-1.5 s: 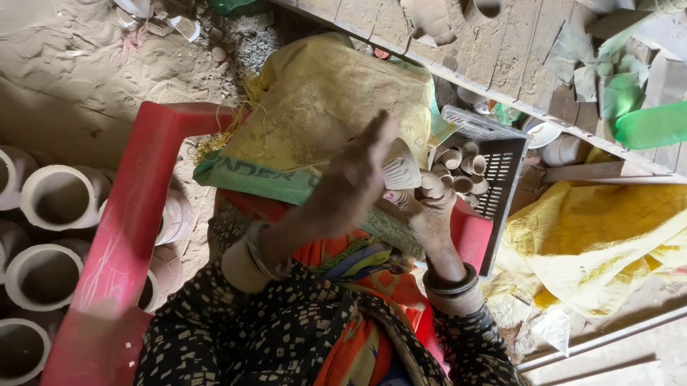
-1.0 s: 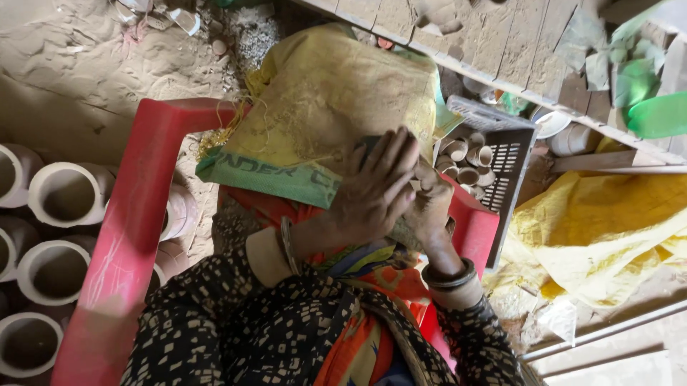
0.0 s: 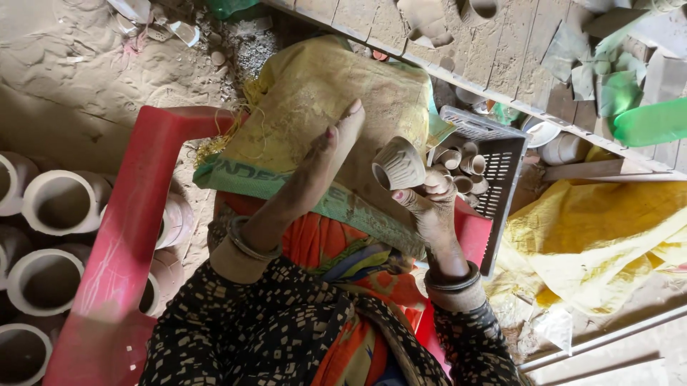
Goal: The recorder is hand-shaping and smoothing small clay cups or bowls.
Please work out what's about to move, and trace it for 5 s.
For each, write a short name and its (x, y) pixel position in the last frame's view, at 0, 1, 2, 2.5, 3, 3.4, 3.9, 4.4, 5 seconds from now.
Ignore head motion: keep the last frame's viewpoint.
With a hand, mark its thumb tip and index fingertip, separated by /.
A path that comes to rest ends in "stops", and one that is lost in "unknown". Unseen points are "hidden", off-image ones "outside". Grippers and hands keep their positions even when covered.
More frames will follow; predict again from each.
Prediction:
flat oval sanding pad: (343, 139) (362, 164) (354, 179) (351, 159) (367, 150) (376, 159) (367, 158) (370, 144) (368, 160)
small ribbed clay cup: (398, 164) hidden (390, 175) (405, 163) (404, 157) (398, 159) (389, 162) (398, 161) (388, 168)
left hand: (327, 132)/(345, 120) (400, 187)/(397, 144) (346, 135)/(370, 148) (339, 133)/(352, 132) (395, 181)/(387, 127) (419, 199)/(420, 151) (358, 127)/(385, 120) (369, 158)/(381, 110) (405, 204)/(409, 160)
right hand: (396, 193)/(402, 178) (401, 187)/(398, 171) (401, 197)/(401, 168) (400, 192)/(405, 160) (428, 167)/(415, 161) (405, 183)/(400, 179) (381, 197)/(391, 171) (389, 187)/(397, 172) (395, 187)/(394, 178)

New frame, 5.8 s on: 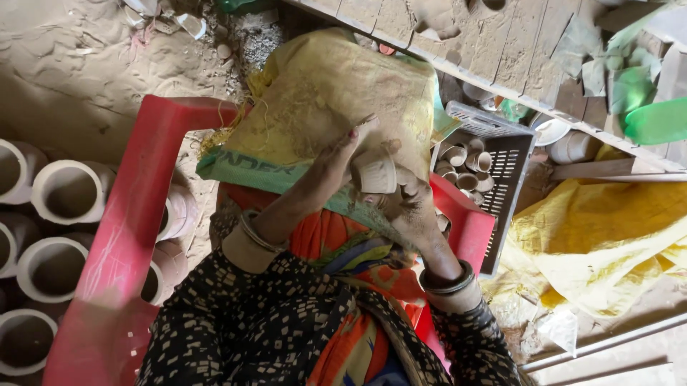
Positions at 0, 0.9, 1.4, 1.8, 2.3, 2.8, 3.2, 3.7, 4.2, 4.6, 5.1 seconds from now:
flat oval sanding pad: (357, 150) (360, 155) (377, 146) (379, 151) (366, 150) (352, 180) (367, 197) (366, 185) (360, 161) (365, 162) (335, 136)
small ribbed clay cup: (375, 172) (368, 177) (399, 174) (395, 177) (355, 187) (386, 159) (393, 157) (397, 153) (384, 160) (386, 155) (403, 152)
left hand: (350, 135)/(371, 139) (356, 138)/(386, 144) (389, 167)/(393, 132) (382, 162)/(385, 123) (328, 136)/(368, 135) (339, 149)/(368, 154) (356, 166)/(384, 169) (356, 164)/(379, 166) (359, 163)/(358, 116) (371, 166)/(365, 122) (317, 130)/(326, 94)
right hand: (370, 195)/(374, 173) (367, 200)/(364, 190) (386, 198)/(373, 187) (374, 202)/(377, 182) (370, 196)/(369, 194) (376, 186)/(367, 180) (387, 178)/(385, 182) (388, 170)/(388, 159) (388, 192)/(387, 195) (385, 177)/(386, 184) (428, 162)/(415, 143)

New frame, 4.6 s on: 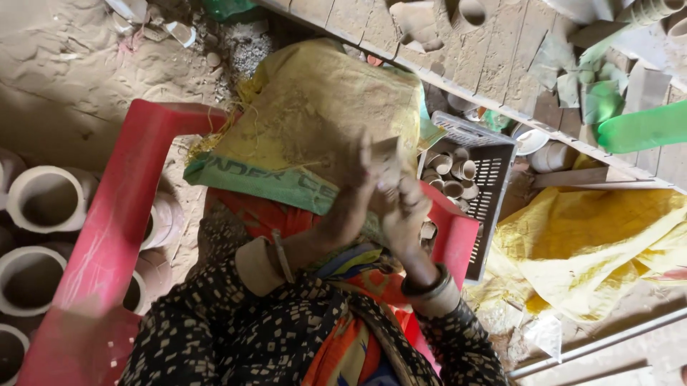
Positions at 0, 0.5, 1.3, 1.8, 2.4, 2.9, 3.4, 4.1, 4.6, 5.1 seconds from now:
flat oval sanding pad: (362, 166) (333, 141) (391, 167) (415, 135) (383, 200) (414, 174) (318, 91) (293, 71) (287, 83) (290, 88)
small ribbed clay cup: (383, 161) (399, 157) (410, 178) (416, 190) (429, 189) (448, 209) (409, 155) (382, 121) (337, 47) outside
left hand: (368, 169)/(362, 128) (315, 134)/(325, 101) (426, 216)/(441, 173) (435, 158)/(441, 108) (382, 168)/(396, 141) (405, 209)/(445, 195) (324, 113)/(326, 91) (303, 91)/(308, 57) (292, 98)/(293, 71) (297, 98)/(298, 81)
right hand: (382, 182)/(383, 189) (424, 168)/(411, 149) (422, 160)/(405, 158) (438, 165)/(420, 151) (460, 190)/(451, 171) (517, 202)/(459, 164) (441, 155)/(424, 142) (399, 125)/(391, 119) (347, 37)/(350, 46) outside

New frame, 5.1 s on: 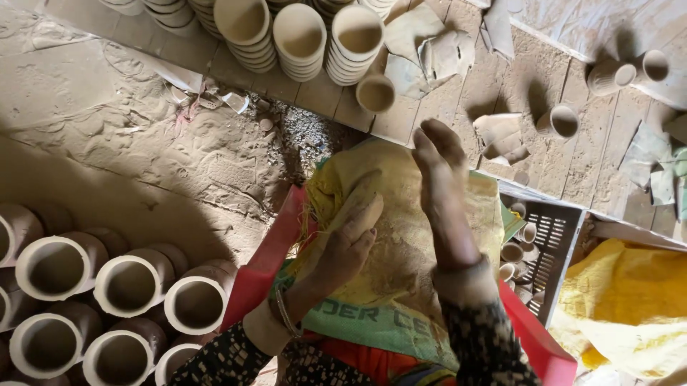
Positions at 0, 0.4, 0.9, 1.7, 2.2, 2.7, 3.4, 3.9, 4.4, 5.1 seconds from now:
flat oval sanding pad: (363, 214) (350, 223) (371, 219) (369, 210) (375, 211) (365, 207) (363, 220) (353, 213) (357, 215) (353, 206)
small patterned clay cup: (560, 122) (560, 122) (560, 122) (560, 122) (560, 122) (560, 122) (560, 122) (578, 158) (572, 232) (574, 335)
left hand: (372, 231)/(369, 202) (378, 240)/(382, 214) (378, 219)/(380, 198) (377, 209)/(382, 192) (382, 211)/(389, 200) (373, 208)/(380, 192) (369, 216)/(373, 196) (355, 218)/(362, 197) (362, 215)/(367, 204) (364, 208)/(367, 199)
right hand: (419, 138)/(429, 121) outside/(492, 333) outside outside unknown

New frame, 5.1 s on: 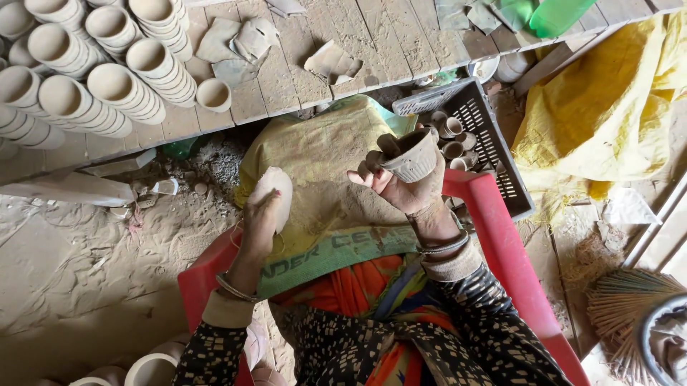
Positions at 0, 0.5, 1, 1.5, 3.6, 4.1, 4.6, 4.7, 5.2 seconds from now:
flat oval sanding pad: (270, 199) (273, 199) (269, 199) (269, 199) (265, 181) (267, 183) stops
small patterned clay cup: (410, 157) (412, 160) (448, 173) (484, 151) hidden hidden hidden hidden hidden
small ribbed clay cup: hidden hidden hidden hidden outside outside (374, 12) (375, 26) (376, 23)
small clay cup: hidden hidden hidden hidden hidden outside outside (385, 2) (378, 20)
left hand: (277, 194)/(279, 187) (278, 194)/(278, 187) (276, 194)/(275, 185) (271, 198)/(275, 191) (256, 211)/(256, 197) unknown
right hand: (436, 129)/(395, 153) (436, 129)/(383, 148) (465, 135)/(434, 149) (514, 115)/(471, 117) (375, 24)/(398, 14) outside (373, 33)/(388, 3) (377, 48)/(388, 15) (379, 59)/(385, 26)

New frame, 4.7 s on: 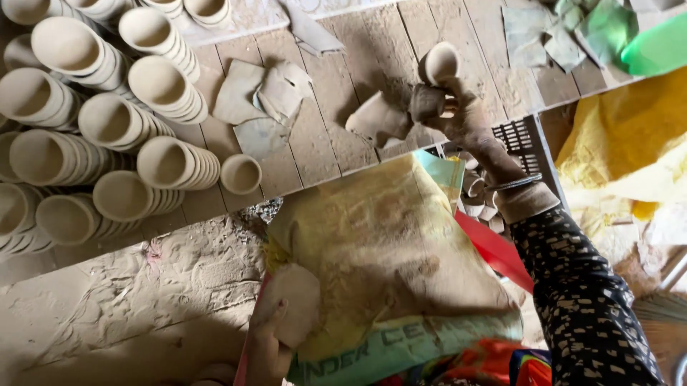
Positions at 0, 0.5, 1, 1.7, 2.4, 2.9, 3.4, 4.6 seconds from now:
flat oval sanding pad: (290, 303) (290, 310) (292, 307) (291, 304) (294, 307) (296, 306) (296, 299) (337, 316)
small ribbed clay cup: (427, 103) (444, 148) (493, 265) (513, 319) (485, 329) (450, 299) (448, 330) (379, 356)
small clay cup: (440, 63) (431, 93) (431, 93) (431, 93) (431, 93) (431, 93) (431, 93) hidden
left hand: (282, 316)/(283, 287) (285, 308)/(290, 283) (289, 303)/(293, 281) (289, 301)/(296, 284) (292, 305)/(298, 287) (296, 304)/(300, 284) (294, 295)/(300, 283) (335, 327)/(338, 306)
right hand: (422, 117)/(441, 74) (435, 168)/(446, 123) (494, 251)/(448, 196) (508, 249)/(432, 261) (502, 294)/(444, 267) (452, 275)/(424, 273) (466, 299)/(410, 284) (394, 340)/(381, 323)

